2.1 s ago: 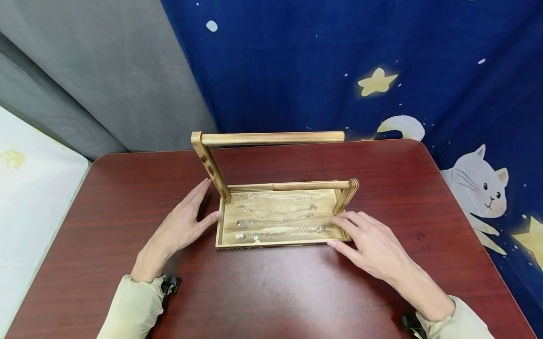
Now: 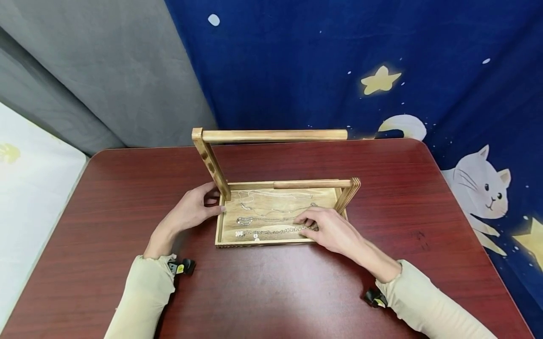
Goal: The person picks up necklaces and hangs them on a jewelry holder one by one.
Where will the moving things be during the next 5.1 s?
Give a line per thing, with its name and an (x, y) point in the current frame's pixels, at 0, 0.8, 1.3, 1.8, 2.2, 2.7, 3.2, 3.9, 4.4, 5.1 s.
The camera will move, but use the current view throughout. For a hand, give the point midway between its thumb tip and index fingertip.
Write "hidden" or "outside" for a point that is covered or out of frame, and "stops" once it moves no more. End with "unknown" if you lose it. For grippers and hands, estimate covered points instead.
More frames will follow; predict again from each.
right hand: (292, 228) (284, 230) (284, 231) (286, 233) (285, 233) (285, 229) (284, 227) (283, 227) (283, 228) (282, 232)

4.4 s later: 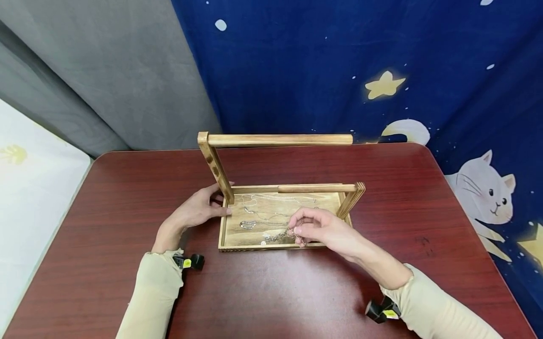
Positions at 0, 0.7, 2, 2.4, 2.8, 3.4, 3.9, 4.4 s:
chunky silver chain necklace with white charm: (283, 236) (284, 234) (293, 232) (299, 229) (314, 224) (343, 206) (366, 204) (383, 196)
right hand: (287, 231) (286, 236) (299, 226) (307, 218) (322, 216) (354, 202) (373, 196) (406, 177)

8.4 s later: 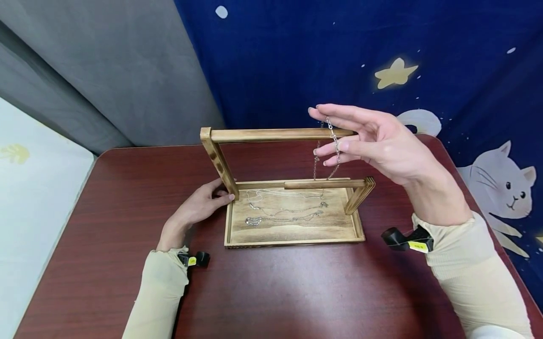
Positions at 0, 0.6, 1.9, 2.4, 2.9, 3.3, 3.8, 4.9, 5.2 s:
chunky silver chain necklace with white charm: (326, 153) (308, 160) (265, 174) (254, 173) (247, 174) (249, 177) (249, 175) (250, 170) (250, 170)
right hand: (325, 125) (301, 131) (250, 149) (238, 153) (232, 157) (235, 164) (242, 164) (258, 167) (263, 168)

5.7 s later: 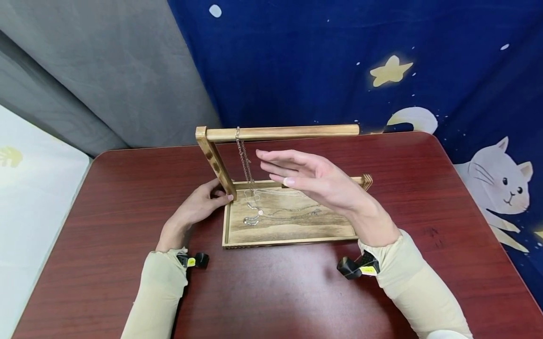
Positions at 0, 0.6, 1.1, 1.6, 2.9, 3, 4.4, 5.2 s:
right hand: (268, 168) (283, 172) (292, 180) (297, 191) (299, 210) (299, 210) (293, 214) (290, 216)

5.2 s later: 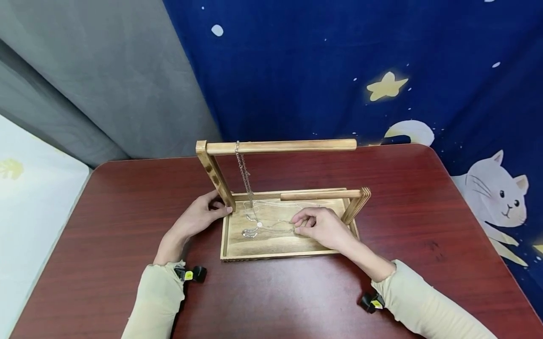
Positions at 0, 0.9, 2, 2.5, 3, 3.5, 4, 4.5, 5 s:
thin silver necklace with large metal pendant: (273, 231) (274, 231) (275, 232) (277, 231) (279, 232) (281, 232) (284, 235) (289, 232) (302, 224)
right hand: (289, 227) (285, 233) (286, 233) (287, 229) (287, 227) (284, 229) (285, 231) (290, 228) (304, 213)

